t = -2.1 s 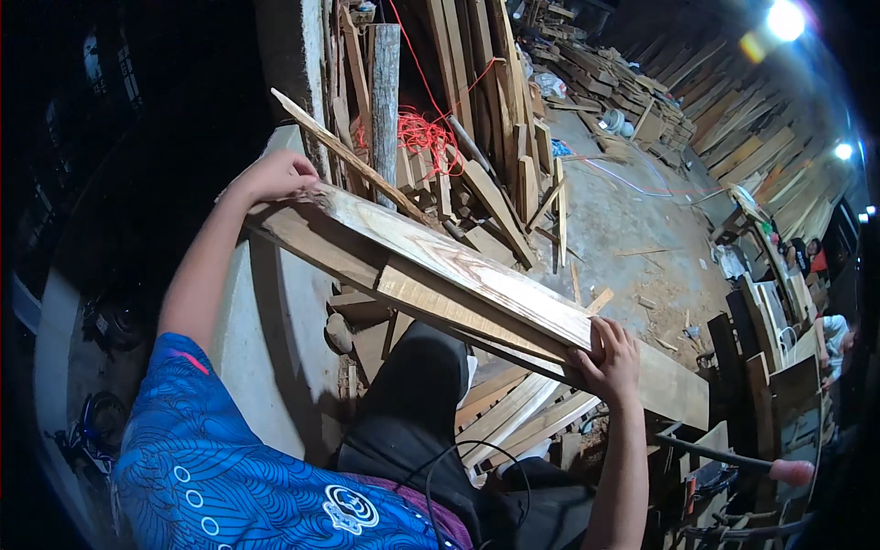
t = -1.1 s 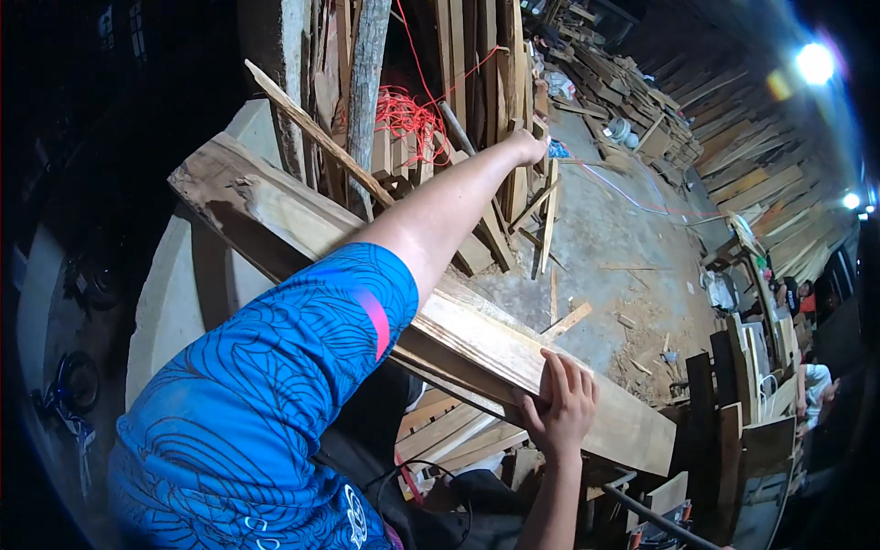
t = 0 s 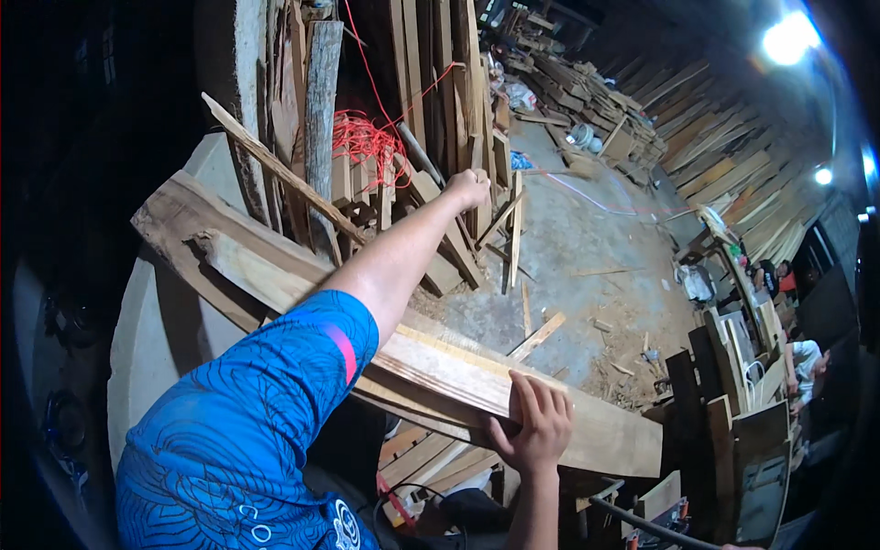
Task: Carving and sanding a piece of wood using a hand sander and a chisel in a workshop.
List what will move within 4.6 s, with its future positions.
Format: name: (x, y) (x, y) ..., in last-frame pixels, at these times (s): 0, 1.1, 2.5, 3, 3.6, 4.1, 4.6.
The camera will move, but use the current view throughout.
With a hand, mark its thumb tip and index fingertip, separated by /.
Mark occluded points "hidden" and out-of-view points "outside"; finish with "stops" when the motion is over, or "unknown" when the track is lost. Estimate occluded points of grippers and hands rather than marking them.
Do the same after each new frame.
pale grained wooden plank: (401, 346) (409, 314) (432, 321) (438, 333) (442, 345) (445, 352) (441, 346)
left hand: (495, 174)/(483, 174) (456, 358)/(452, 314) (445, 344)/(444, 298) (445, 354)/(446, 309) (444, 366)/(444, 319) (452, 372)/(446, 324) (443, 377)/(442, 327)

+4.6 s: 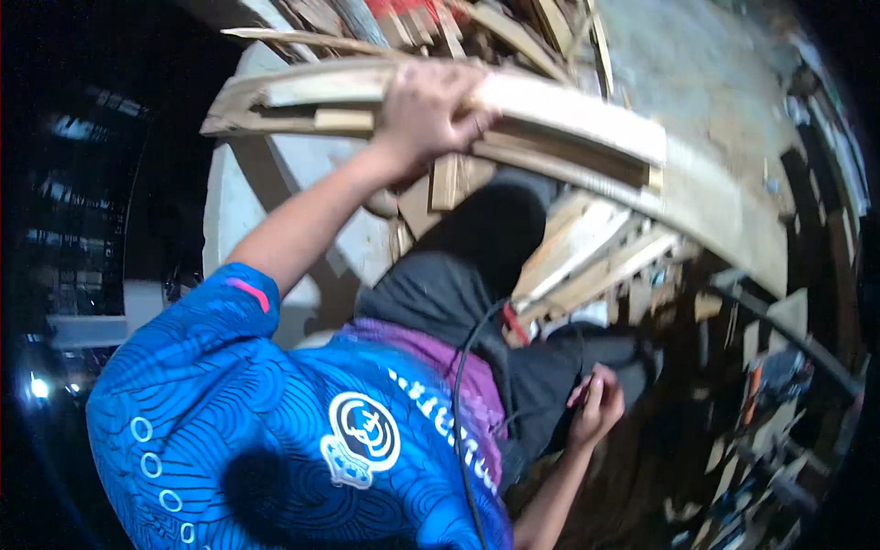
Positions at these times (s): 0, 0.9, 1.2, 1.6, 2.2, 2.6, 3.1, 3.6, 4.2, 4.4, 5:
pale grained wooden plank: (481, 94) (462, 99) (467, 85) (472, 80) (486, 87) (487, 93) (483, 111) (471, 127) (484, 135) (487, 130) (479, 129)
left hand: (492, 121)/(479, 79) (480, 119)/(472, 79) (492, 105)/(482, 66) (494, 106)/(483, 58) (526, 144)/(511, 65) (506, 139)/(555, 107) (500, 160)/(550, 125) (501, 164)/(546, 132) (486, 178)/(536, 135) (486, 174)/(537, 133) (489, 172)/(538, 134)
right hand: (596, 381)/(594, 372) (590, 409)/(591, 399) (586, 385)/(583, 377) (586, 328)/(587, 309) (646, 176)/(635, 151) (671, 213)/(662, 185) (665, 228)/(640, 215) (684, 248)/(662, 223) (670, 247)/(650, 219) stops

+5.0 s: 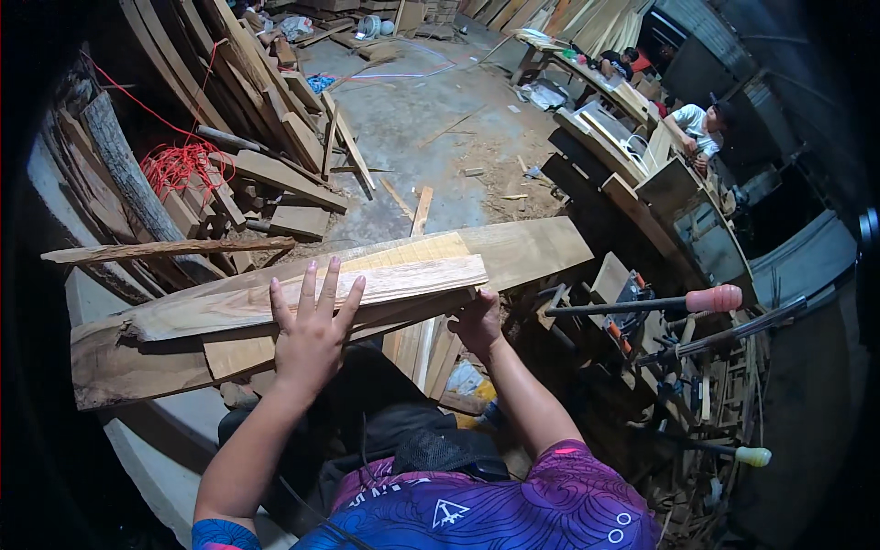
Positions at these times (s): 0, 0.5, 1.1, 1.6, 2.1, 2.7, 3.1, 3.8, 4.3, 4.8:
left hand: (336, 321)/(360, 279) (338, 323)/(361, 281) (335, 324)/(358, 283) (331, 324)/(357, 281) (335, 321)/(359, 278) (332, 321)/(358, 276) (332, 332)/(357, 277) (328, 339)/(355, 275) (327, 332)/(355, 271) (352, 295)/(375, 263)
right hand: (481, 292)/(457, 284) (480, 292)/(455, 284) (480, 293)/(451, 283) (478, 289)/(452, 287) (479, 290)/(455, 287) (475, 286)/(454, 285) (474, 284)/(453, 284) (476, 285)/(451, 282) (474, 281)/(451, 282) (500, 274)/(480, 256)

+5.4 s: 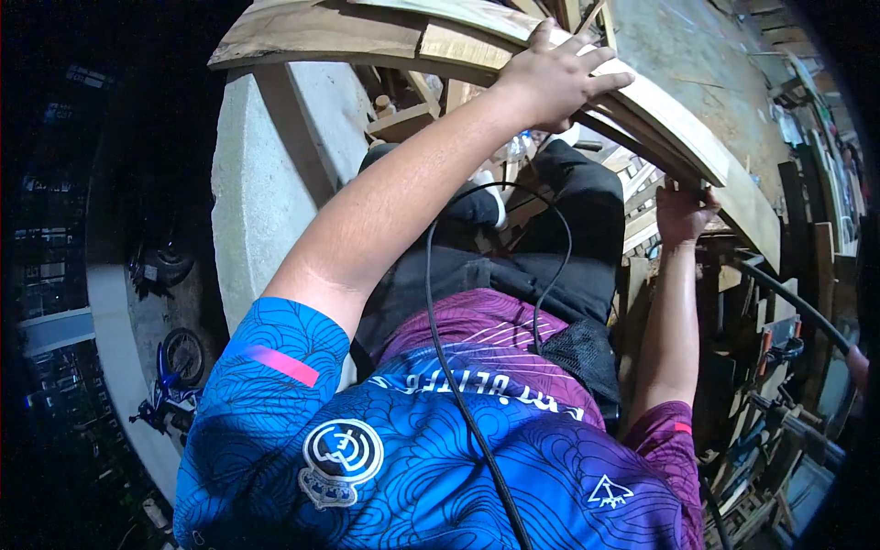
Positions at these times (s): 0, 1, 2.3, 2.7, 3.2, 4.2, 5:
pale grained wooden plank: (584, 62) (581, 58) (571, 52) (573, 46) (570, 50) (551, 51) (548, 42)
wide chisel with black handle: hidden hidden hidden (556, 160) (544, 174) (580, 224) (633, 244)
left hand: (567, 113)/(631, 76) (547, 121)/(623, 78) (561, 111)/(625, 63) (569, 116)/(636, 73) (561, 117)/(630, 71) (576, 145)/(630, 86) (602, 99)/(615, 46)
right hand: (713, 189)/(694, 158) (699, 186)/(679, 169) (658, 188)/(646, 195) (570, 171)/(576, 159) (563, 190)/(566, 190) (599, 230)/(611, 242) (678, 292)/(665, 285)

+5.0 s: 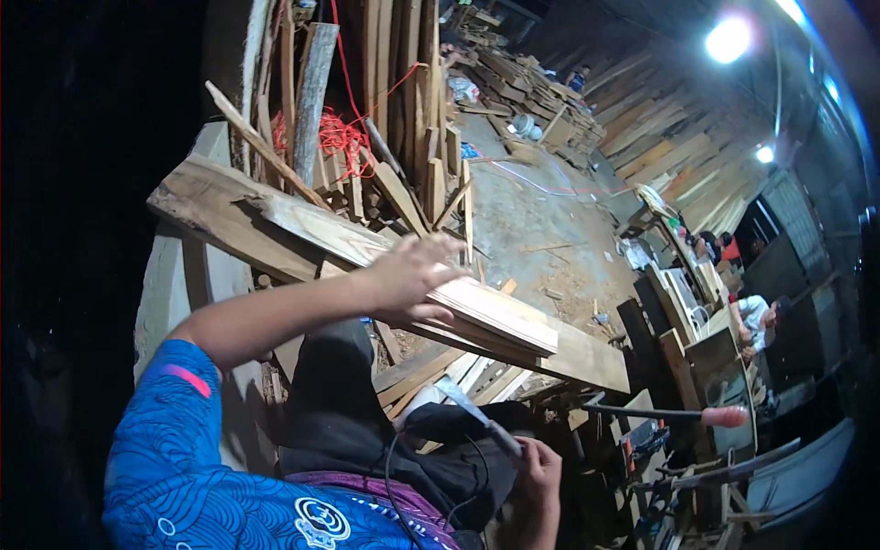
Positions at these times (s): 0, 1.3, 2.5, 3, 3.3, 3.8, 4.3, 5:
pale grained wooden plank: (413, 268) (404, 273) (405, 271) (396, 268) (389, 269) (391, 271) (390, 268) (401, 273)
wide chisel with black handle: (481, 417) (542, 322) (552, 331) (563, 331) (501, 300) (511, 300) (508, 297) (553, 313)
left hand: (450, 315)/(464, 268) (323, 273)/(318, 232) (323, 263)/(324, 226) (327, 264)/(329, 226) (322, 266)/(327, 227) (322, 266)/(326, 226) (326, 266)/(326, 231) (336, 263)/(343, 227)
right hand: (528, 442)/(516, 440) (631, 319)/(624, 325) (631, 339)/(619, 354) (640, 333)/(629, 349) (594, 299)/(583, 315) (598, 308)/(588, 321) (592, 297)/(583, 312) (625, 324)/(615, 335)

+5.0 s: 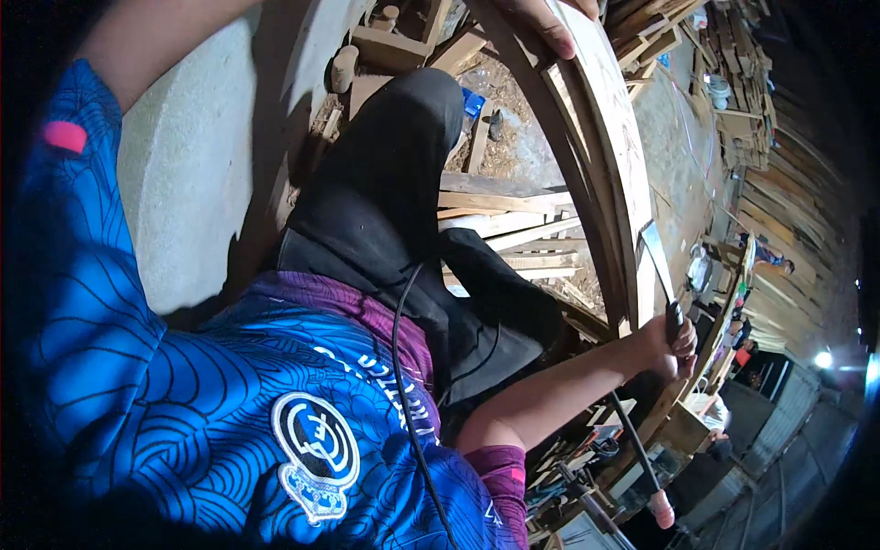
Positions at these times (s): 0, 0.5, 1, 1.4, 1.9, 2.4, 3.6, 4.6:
pale grained wooden plank: (626, 137) (630, 142) (622, 136) (631, 148) (609, 143) (600, 131) (607, 151) (606, 155)
wide chisel with black handle: (667, 289) (672, 286) (673, 277) (675, 288) (656, 280) (651, 284) (641, 343) (645, 336)
left hand: (560, 54)/(588, 23) (565, 56)/(588, 21) (559, 54)/(584, 17) (549, 46)/(586, 12) (515, 27)/outside (505, 16)/outside (514, 37)/(556, 12) (518, 18)/outside
right hand: (697, 361)/(683, 359) (702, 350)/(688, 351) (705, 341)/(690, 342) (711, 353)/(694, 351) (704, 348)/(686, 346) (698, 358)/(685, 353) (671, 419)/(657, 417) (680, 405)/(666, 398)

